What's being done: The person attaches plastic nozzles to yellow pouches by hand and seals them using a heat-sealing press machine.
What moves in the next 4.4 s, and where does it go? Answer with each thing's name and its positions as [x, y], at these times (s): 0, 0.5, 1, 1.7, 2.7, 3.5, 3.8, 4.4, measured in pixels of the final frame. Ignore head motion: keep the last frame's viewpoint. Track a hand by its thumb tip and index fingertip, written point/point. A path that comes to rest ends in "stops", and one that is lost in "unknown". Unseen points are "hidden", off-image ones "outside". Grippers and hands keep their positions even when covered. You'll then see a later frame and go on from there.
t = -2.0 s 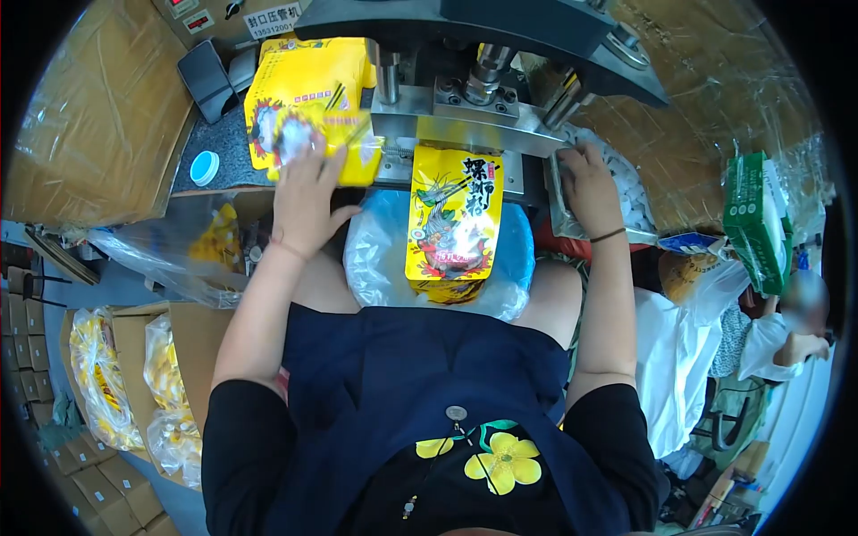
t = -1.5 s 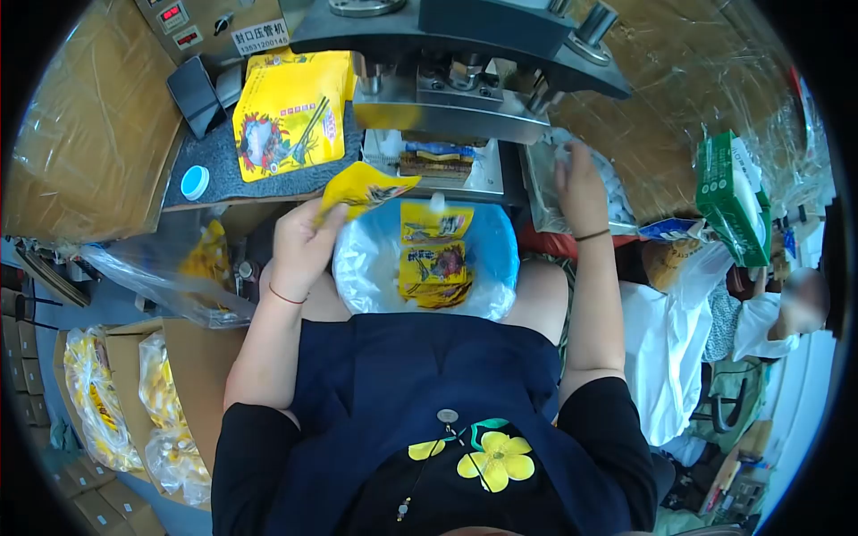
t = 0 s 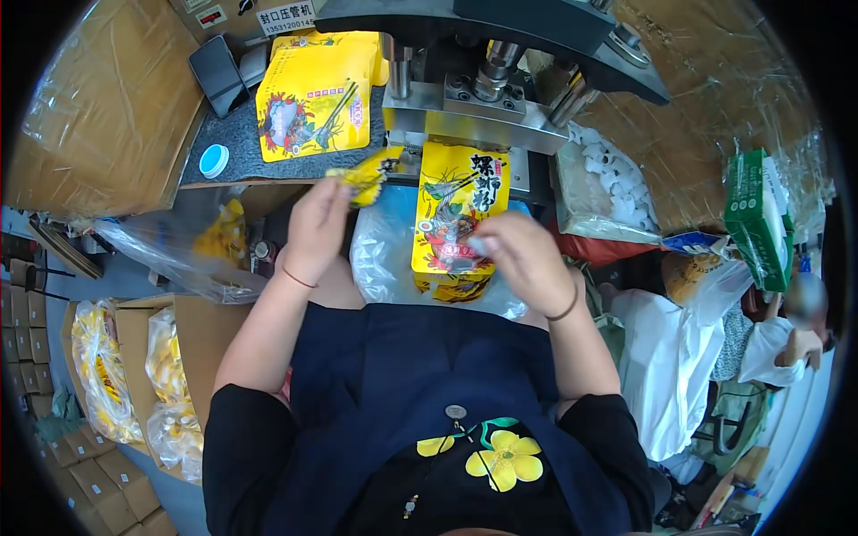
yellow pouch: [366, 176] [434, 236] [492, 284] [460, 208] hidden hidden hidden hidden
yellow pouch: [315, 105] [315, 105] [315, 105] [312, 103] [479, 251] [458, 209] hidden hidden
yellow pouch: hidden hidden hidden hidden [314, 108] [360, 171] [473, 235] [461, 205]
white plastic nozzle: [479, 245] [492, 232] [513, 217] hidden hidden hidden hidden hidden
white plastic nozzle: hidden hidden hidden hidden hidden [593, 183] [508, 195] hidden
left hand: [348, 192]/[352, 188] [415, 234]/[420, 237] [484, 286]/[499, 277] [334, 135]/[317, 103] [469, 261]/[481, 252] [336, 186]/[337, 175] [447, 246]/[445, 246] [459, 207]/[471, 191]
right hand: [487, 242]/[484, 235] [504, 229]/[500, 224] [529, 209]/[524, 191] [592, 183]/[600, 167] [578, 169]/[580, 154] [594, 176]/[604, 170] [506, 187]/[509, 185] [582, 188]/[585, 174]

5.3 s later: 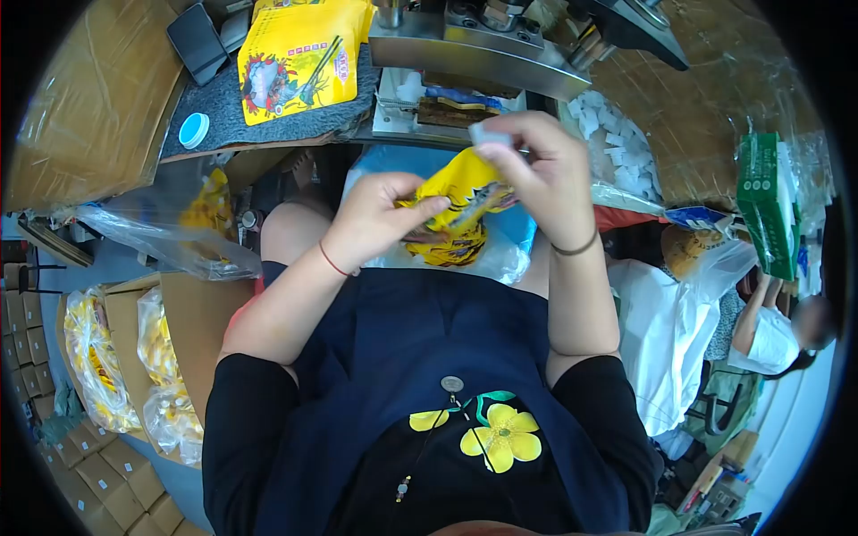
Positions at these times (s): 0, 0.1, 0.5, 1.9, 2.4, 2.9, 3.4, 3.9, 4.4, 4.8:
yellow pouch: [460, 192] [472, 212] [460, 173] hidden hidden hidden hidden hidden hidden hidden
yellow pouch: [299, 64] [299, 64] [299, 64] [472, 200] [460, 171] hidden hidden hidden hidden hidden
yellow pouch: hidden hidden hidden [298, 63] [300, 66] [456, 187] [467, 186] [459, 168] hidden hidden
yellow pouch: hidden hidden hidden hidden hidden [298, 63] [298, 63] [310, 92] [456, 173] [472, 201]
white plastic nozzle: [488, 137] [498, 145] [470, 95] hidden hidden hidden hidden hidden hidden hidden
white plastic nozzle: hidden hidden hidden hidden hidden [485, 135] [479, 110] hidden hidden hidden
left hand: [448, 202]/[449, 205] [459, 210]/[468, 213] [457, 180]/[471, 163] [467, 212]/[482, 194] [328, 109]/[323, 70] [430, 199]/[423, 197] [460, 191]/[476, 173] [337, 127]/[328, 84] [431, 191]/[426, 191] [464, 209]/[480, 193]
right hand: [484, 146]/[495, 137] [497, 149]/[501, 143] [578, 134]/[578, 118] [578, 144]/[578, 128] [587, 140]/[590, 125] [491, 145]/[488, 142] [585, 162]/[585, 146] [584, 148]/[597, 136] [498, 136]/[496, 134] [580, 133]/[578, 114]

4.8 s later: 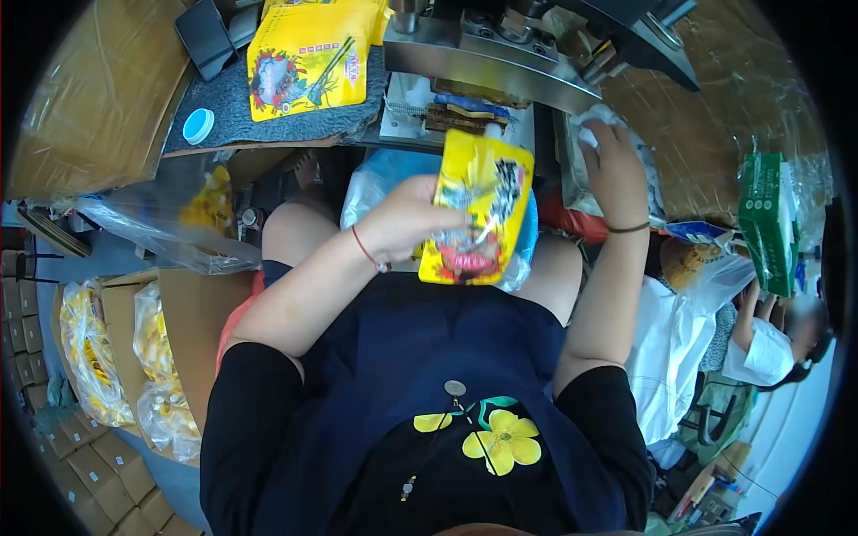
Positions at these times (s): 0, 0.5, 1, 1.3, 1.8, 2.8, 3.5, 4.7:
yellow pouch: [477, 209] [465, 176] hidden hidden hidden hidden hidden hidden
yellow pouch: [308, 62] [307, 64] [460, 173] [486, 235] [501, 243] [463, 177] hidden hidden
yellow pouch: hidden hidden [309, 61] [309, 61] [309, 61] [309, 61] [471, 190] [465, 176]
yellow pouch: hidden hidden hidden hidden hidden hidden [315, 60] [351, 121]
white plastic nozzle: hidden hidden [515, 145] [521, 168] [538, 194] hidden hidden hidden
left hand: [470, 218]/[487, 202] [341, 104]/[328, 60] [429, 198]/[424, 191] [482, 233]/[494, 229] [492, 245]/[499, 240] [416, 123]/[404, 116] [447, 207]/[443, 199] [321, 146]/[326, 130]
right hand: [587, 146]/[585, 127] [598, 153]/[598, 139] [514, 157]/[516, 146] [533, 169]/[532, 165] [542, 191]/[543, 190] [593, 157]/[599, 151] [514, 156]/[513, 145] [579, 164]/[580, 156]

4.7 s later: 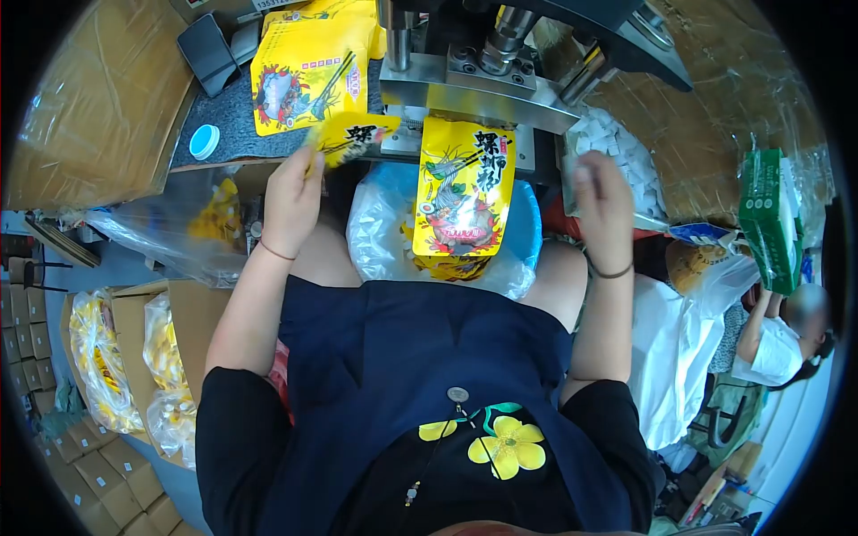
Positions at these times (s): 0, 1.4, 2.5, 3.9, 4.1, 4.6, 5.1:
yellow pouch: [351, 137] [466, 188] hidden hidden hidden hidden hidden
yellow pouch: [310, 79] [337, 145] [462, 188] hidden hidden hidden hidden
yellow pouch: hidden [309, 74] [309, 74] [463, 183] [463, 186] [463, 186] hidden
yellow pouch: hidden hidden hidden [309, 77] [309, 77] [376, 160] [496, 251]
white plastic nozzle: hidden hidden hidden hidden hidden [505, 185] [521, 194]
left hand: [323, 161]/[328, 145] [338, 161]/[341, 135] [452, 165]/[459, 152] [457, 181]/[469, 168] [376, 107]/[351, 102] [366, 176]/[363, 168] [486, 252]/[492, 251]
right hand: [576, 171]/[578, 163] [632, 168]/[628, 162] [587, 164]/[586, 142] [588, 170]/[590, 154] [595, 168]/[598, 150] [515, 186]/[514, 176] [524, 179]/[528, 176]

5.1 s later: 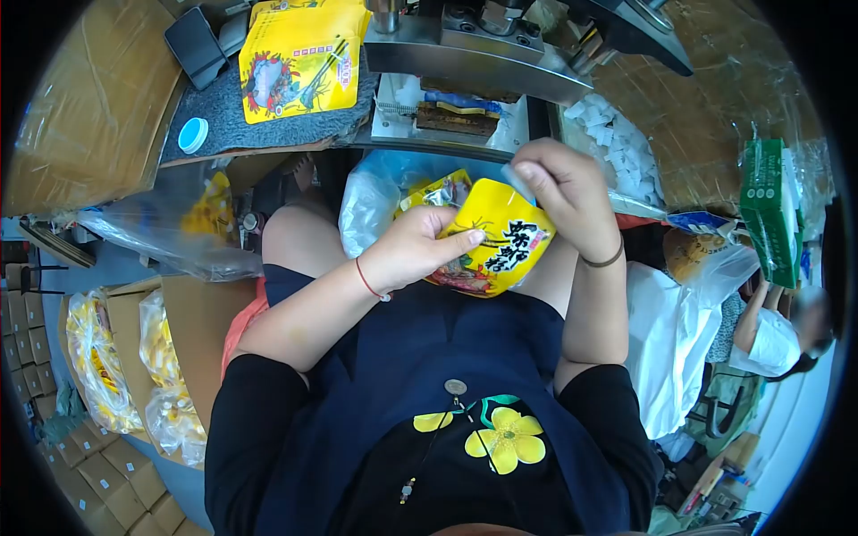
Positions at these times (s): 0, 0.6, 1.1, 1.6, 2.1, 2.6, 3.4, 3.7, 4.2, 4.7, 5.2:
yellow pouch: [491, 239] [478, 223] [460, 176] [460, 176] hidden hidden hidden hidden hidden hidden hidden
yellow pouch: [300, 64] [300, 64] [300, 64] [396, 159] [503, 231] [457, 173] hidden hidden hidden hidden hidden
yellow pouch: hidden hidden hidden [297, 60] [297, 60] [297, 60] [469, 208] [497, 227] [469, 208] [454, 176] hidden
yellow pouch: hidden hidden hidden hidden hidden hidden [300, 61] [300, 61] [300, 61] [300, 61] [449, 179]
white plastic nozzle: [516, 180] [499, 153] hidden hidden hidden hidden hidden hidden hidden hidden hidden
white plastic nozzle: hidden hidden hidden [559, 143] [535, 163] hidden hidden hidden hidden hidden hidden
white plastic nozzle: hidden hidden hidden hidden hidden hidden [486, 140] [535, 160] [484, 128] hidden hidden
left hand: [480, 239]/[486, 238] [473, 235]/[486, 216] [347, 75]/[306, 58] [387, 176]/[381, 172] [496, 244]/[510, 232] [395, 111]/[383, 100] [462, 210]/[467, 215] [485, 224]/[484, 226] [467, 212]/[478, 196] [324, 83]/[294, 46] [423, 188]/[417, 194]
right hand: [519, 164]/[522, 161] [603, 152]/[609, 134] [587, 148]/[598, 136] [569, 150]/[566, 141] [541, 155]/[528, 143] [587, 155]/[587, 138] [491, 141]/[494, 134] [531, 144]/[533, 144] [587, 145]/[584, 123] [598, 140]/[602, 124] [513, 145]/[513, 141]

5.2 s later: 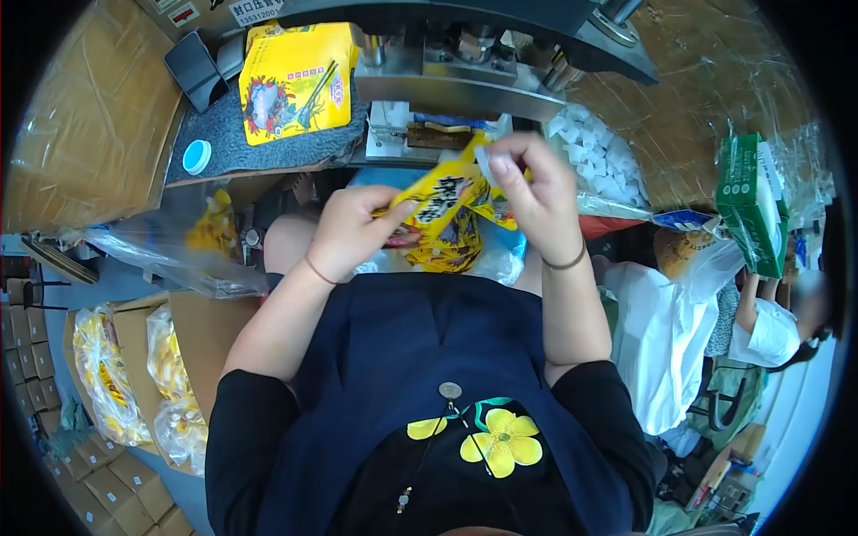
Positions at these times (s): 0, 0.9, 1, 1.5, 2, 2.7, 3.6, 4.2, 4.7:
yellow pouch: [437, 196] [454, 204] [448, 186] [448, 192] hidden hidden hidden hidden hidden
yellow pouch: [296, 88] [296, 88] [296, 88] [329, 150] [458, 223] [444, 190] hidden hidden hidden
yellow pouch: hidden hidden hidden [296, 86] [296, 86] [296, 86] [476, 245] [446, 190] [446, 190]
yellow pouch: hidden hidden hidden hidden hidden hidden [293, 89] [293, 89] [356, 159]
white plastic nozzle: [485, 162] [452, 127] hidden hidden hidden hidden hidden hidden hidden
white plastic nozzle: hidden hidden hidden [608, 140] [483, 163] hidden hidden hidden hidden
left hand: [414, 205]/[409, 210] [451, 211]/[463, 196] [443, 182]/[456, 171] [336, 173]/[330, 144] [443, 218]/[452, 219] [363, 121]/[347, 111] [462, 244]/[475, 241] [395, 144]/[383, 133] [331, 180]/[332, 170]
right hand: [492, 163]/[492, 159] [567, 164]/[567, 140] [564, 166]/[564, 143] [597, 149]/[597, 140] [486, 165]/[482, 161] [569, 161]/[570, 147] [504, 185]/[501, 180] [568, 157]/[571, 147] [541, 166]/[537, 158]

